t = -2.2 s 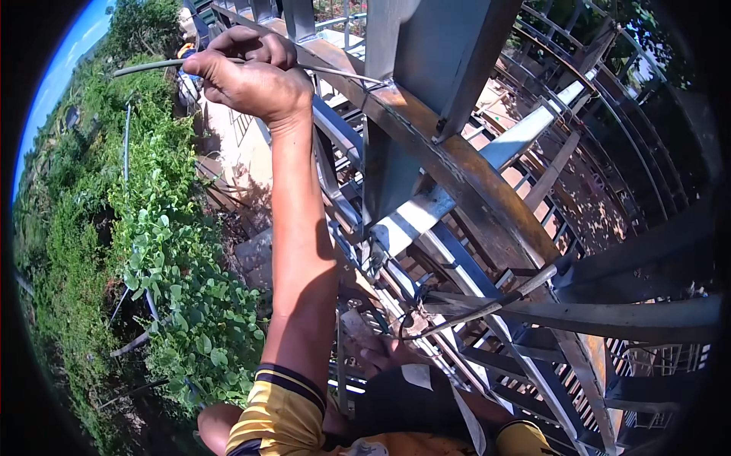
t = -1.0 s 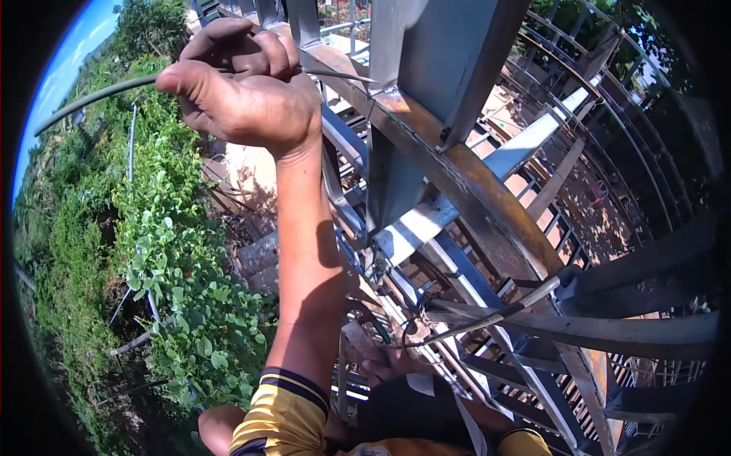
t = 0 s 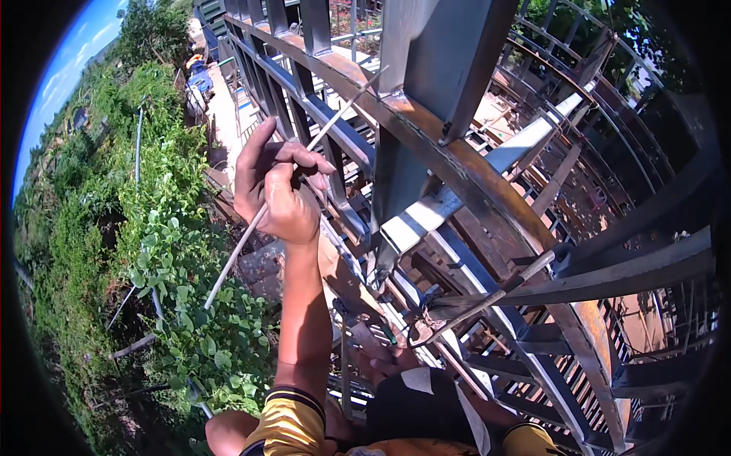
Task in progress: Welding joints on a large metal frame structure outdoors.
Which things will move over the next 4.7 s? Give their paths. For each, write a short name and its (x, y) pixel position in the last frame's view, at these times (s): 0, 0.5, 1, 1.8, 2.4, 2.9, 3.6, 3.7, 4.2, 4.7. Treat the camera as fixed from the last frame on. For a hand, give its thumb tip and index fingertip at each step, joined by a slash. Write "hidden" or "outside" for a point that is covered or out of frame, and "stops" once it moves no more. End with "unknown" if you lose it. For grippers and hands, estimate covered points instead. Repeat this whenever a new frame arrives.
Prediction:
long grey welding rod: (291, 177) (322, 192) (313, 191) (303, 174) (293, 181) (302, 186) (314, 188) (326, 182) (324, 185) (325, 157)
left hand: (314, 150)/(307, 104) (331, 154)/(325, 109) (320, 158)/(292, 101) (321, 146)/(305, 94) (315, 153)/(302, 109) (321, 149)/(327, 112) (336, 153)/(341, 112) (333, 151)/(335, 111) (339, 151)/(345, 112) (346, 130)/(365, 115)
right hand: (377, 358)/(379, 321) (374, 356)/(385, 322) (371, 355)/(371, 322) (363, 356)/(376, 322) (359, 359)/(357, 336) (357, 363)/(356, 354) (364, 361)/(365, 349) (363, 362)/(364, 351) (364, 368)/(363, 345) (359, 365)/(359, 355)

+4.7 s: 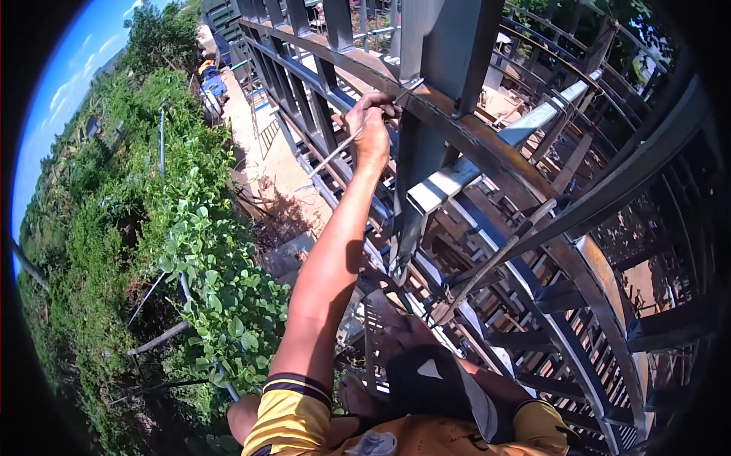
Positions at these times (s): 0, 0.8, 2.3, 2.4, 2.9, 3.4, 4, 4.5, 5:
long grey welding rod: (360, 132) (365, 155) (401, 158) (405, 167) (412, 169) (402, 167) (390, 163) (235, 303) (320, 337)
welding electrode holder with green lever: (383, 306) (395, 313) (402, 310) (400, 311) (397, 311) (395, 310) (403, 310) (480, 255) (508, 206)
left hand: (376, 110)/(391, 98) (377, 134)/(392, 133) (407, 137)/(423, 128) (414, 135)/(430, 125) (426, 149)/(437, 137) (427, 149)/(439, 137) (394, 135)/(407, 122) (239, 266)/(246, 247) (355, 300)/(372, 289)
right hand: (389, 329)/(388, 321) (401, 336)/(400, 328) (408, 334)/(406, 314) (408, 335)/(405, 317) (403, 336)/(400, 325) (399, 335)/(395, 323) (408, 333)/(408, 321) (473, 312)/(474, 284) (492, 267)/(501, 241)

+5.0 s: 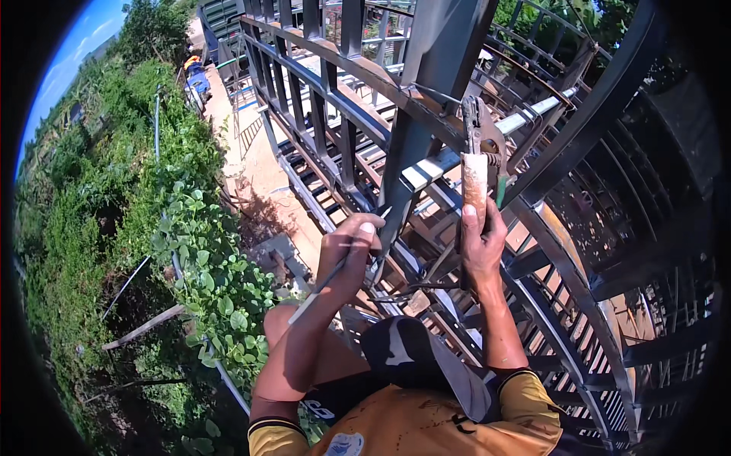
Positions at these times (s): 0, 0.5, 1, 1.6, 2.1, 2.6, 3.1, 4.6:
long grey welding rod: (339, 267) (402, 274) (393, 268) (403, 261) (388, 260) (395, 255) (401, 253) (388, 253)
welding electrode holder with green lever: (477, 169) (459, 166) (450, 167) (455, 167) (433, 167) (481, 173) (451, 162) (424, 166)
left hand: (371, 230)/(381, 227) (440, 244)/(447, 229) (434, 242)/(442, 222) (432, 238)/(432, 222) (423, 234)/(435, 227) (425, 229)/(435, 220) (422, 228)/(435, 229) (416, 233)/(431, 229)
right hand: (469, 208)/(473, 197) (449, 203)/(458, 193) (439, 201)/(449, 193) (445, 200)/(450, 194) (427, 203)/(440, 194) (469, 194)/(454, 200) (433, 203)/(451, 189) (419, 203)/(433, 190)

